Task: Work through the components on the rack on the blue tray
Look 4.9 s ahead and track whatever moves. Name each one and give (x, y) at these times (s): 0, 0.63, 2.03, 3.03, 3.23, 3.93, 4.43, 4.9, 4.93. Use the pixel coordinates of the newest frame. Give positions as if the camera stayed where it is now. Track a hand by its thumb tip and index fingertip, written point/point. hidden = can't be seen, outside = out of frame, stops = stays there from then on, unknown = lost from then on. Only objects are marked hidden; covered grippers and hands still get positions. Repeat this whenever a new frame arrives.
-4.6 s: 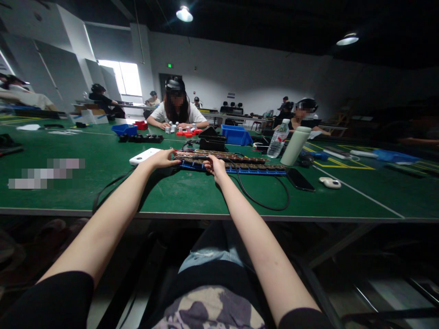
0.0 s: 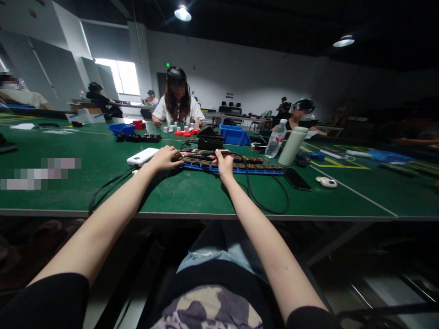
right hand: (213, 143)/(213, 153) (214, 149)/(213, 159) stops

